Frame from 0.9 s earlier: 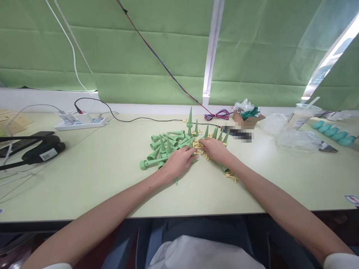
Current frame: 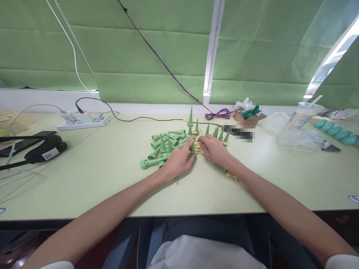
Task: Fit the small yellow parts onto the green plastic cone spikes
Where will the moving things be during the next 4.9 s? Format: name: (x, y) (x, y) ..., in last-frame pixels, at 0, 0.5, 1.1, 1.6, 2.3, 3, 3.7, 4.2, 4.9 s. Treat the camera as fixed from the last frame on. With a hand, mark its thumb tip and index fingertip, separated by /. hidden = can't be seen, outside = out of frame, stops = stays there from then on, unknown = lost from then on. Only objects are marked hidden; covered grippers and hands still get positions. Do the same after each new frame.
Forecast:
green plastic cone spike: (194, 149) (192, 150) (193, 155) (193, 155) (191, 151) (187, 142) stops
small yellow valve part: (199, 140) (200, 139) (197, 143) (195, 145) (200, 138) (196, 143) (194, 146) (194, 146) (196, 143)
left hand: (194, 155)/(195, 137) (197, 153)/(193, 137) (193, 147)/(196, 149) (189, 143)/(187, 152) (198, 151)/(195, 143) (187, 138)/(185, 140) (190, 140)/(187, 142) (191, 142)/(187, 143) (192, 149)/(191, 143)
right hand: (201, 143)/(198, 144) (201, 140)/(200, 142) (200, 143)/(200, 145) (195, 147)/(193, 147) (202, 138)/(201, 142) (196, 143)/(196, 147) (195, 146)/(195, 151) (195, 147)/(197, 152) (197, 143)/(203, 152)

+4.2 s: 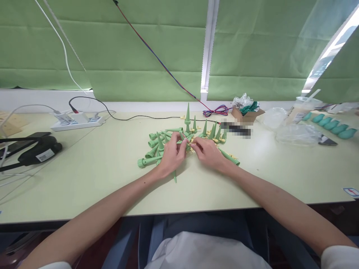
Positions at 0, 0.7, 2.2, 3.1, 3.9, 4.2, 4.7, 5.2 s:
green plastic cone spike: (185, 143) (185, 142) (191, 146) (189, 141) (191, 143) (192, 141) (190, 138) (191, 142)
left hand: (188, 139)/(184, 141) (189, 147)/(188, 141) (191, 144)/(187, 150) (186, 137)/(183, 153) (192, 143)/(189, 151) (192, 146)/(194, 146) (190, 143)/(186, 140) (191, 139)/(189, 155)
right hand: (193, 144)/(195, 149) (194, 141)/(201, 150) (198, 136)/(203, 148) (196, 139)/(197, 148) (196, 138)/(201, 148) (195, 137)/(201, 150) (196, 136)/(200, 148) (195, 138)/(198, 150)

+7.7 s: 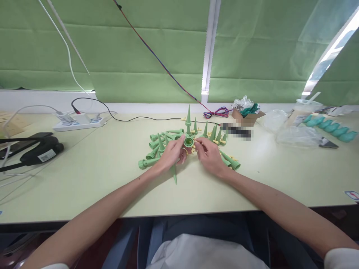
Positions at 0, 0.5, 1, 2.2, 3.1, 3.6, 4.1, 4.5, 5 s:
green plastic cone spike: (189, 143) (194, 145) (194, 143) (194, 147) (193, 143) (192, 144) (194, 148) (193, 143) (193, 145)
left hand: (187, 133)/(190, 152) (193, 141)/(191, 152) (194, 148)/(195, 148) (194, 142)/(194, 158) (194, 147)/(190, 148) (190, 138)/(194, 156) (194, 144)/(192, 157) (198, 150)/(190, 156) (192, 149)/(194, 149)
right hand: (196, 142)/(194, 149) (199, 139)/(203, 150) stops

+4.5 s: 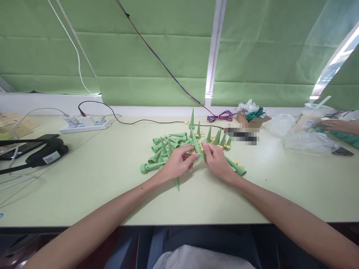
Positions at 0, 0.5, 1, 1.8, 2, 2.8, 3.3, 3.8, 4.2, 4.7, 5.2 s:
green plastic cone spike: (197, 147) (197, 149) (199, 153) (198, 156) (198, 156) (197, 160) stops
small yellow valve part: (201, 146) (201, 148) (201, 147) (201, 151) (201, 151) (198, 154) hidden hidden hidden (199, 155) (199, 156)
left hand: (202, 154)/(193, 161) (196, 153)/(197, 154) (200, 144)/(198, 160) (202, 152)/(194, 158) (202, 152)/(194, 157) (202, 152)/(200, 144) stops
right hand: (203, 143)/(208, 155) (202, 142)/(207, 155) (201, 143)/(206, 155) (202, 143)/(207, 155) (202, 143)/(207, 155) (197, 147)/(204, 159) (193, 149)/(205, 161) (194, 149)/(204, 161) (194, 147)/(204, 160) (197, 144)/(204, 159) (198, 144)/(204, 158)

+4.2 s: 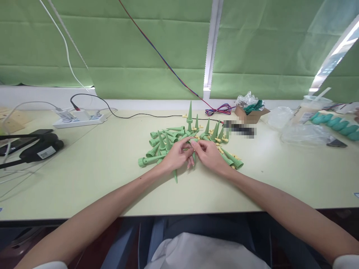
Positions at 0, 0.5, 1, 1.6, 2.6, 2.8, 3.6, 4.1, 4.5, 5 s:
small yellow valve part: hidden (196, 148) (196, 149) (195, 149) (195, 148) (195, 149) (197, 154) stops
left hand: (199, 147)/(199, 138) (199, 147)/(197, 137) (199, 147)/(197, 139) (199, 150)/(201, 143) (194, 149)/(194, 140) (193, 151)/(194, 142) (194, 153)/(196, 148) (195, 152)/(197, 145) (195, 150)/(197, 147) (196, 150)/(198, 149)
right hand: (191, 141)/(202, 154) (195, 138)/(201, 153) (196, 137)/(202, 151) (191, 141)/(202, 156) (197, 139)/(205, 150) (200, 139)/(203, 146) (201, 146)/(194, 146) (201, 146)/(193, 145) (201, 147)/(194, 147) (202, 147)/(195, 147)

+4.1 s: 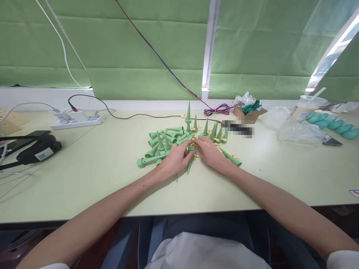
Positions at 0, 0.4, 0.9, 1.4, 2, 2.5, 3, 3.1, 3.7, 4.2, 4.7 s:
small yellow valve part: hidden (195, 143) (195, 143) (193, 141) (192, 142) (192, 142) (192, 141) (194, 139) (196, 137) (199, 135) (197, 138)
left hand: (194, 152)/(195, 145) (193, 150)/(196, 147) (195, 150)/(196, 149) (193, 147)/(193, 145) (190, 145)/(191, 150) (190, 143)/(190, 150) (190, 140)/(191, 147) (190, 140)/(191, 148) (193, 159)/(201, 148) (189, 147)/(195, 142) (187, 144)/(192, 139)
right hand: (200, 146)/(191, 145) (200, 147)/(193, 148) (201, 147)/(194, 147) (196, 139)/(193, 138) (195, 139)/(191, 140) (195, 140)/(192, 143) (195, 140)/(193, 143) (196, 139)/(195, 143) (198, 137)/(196, 140) stops

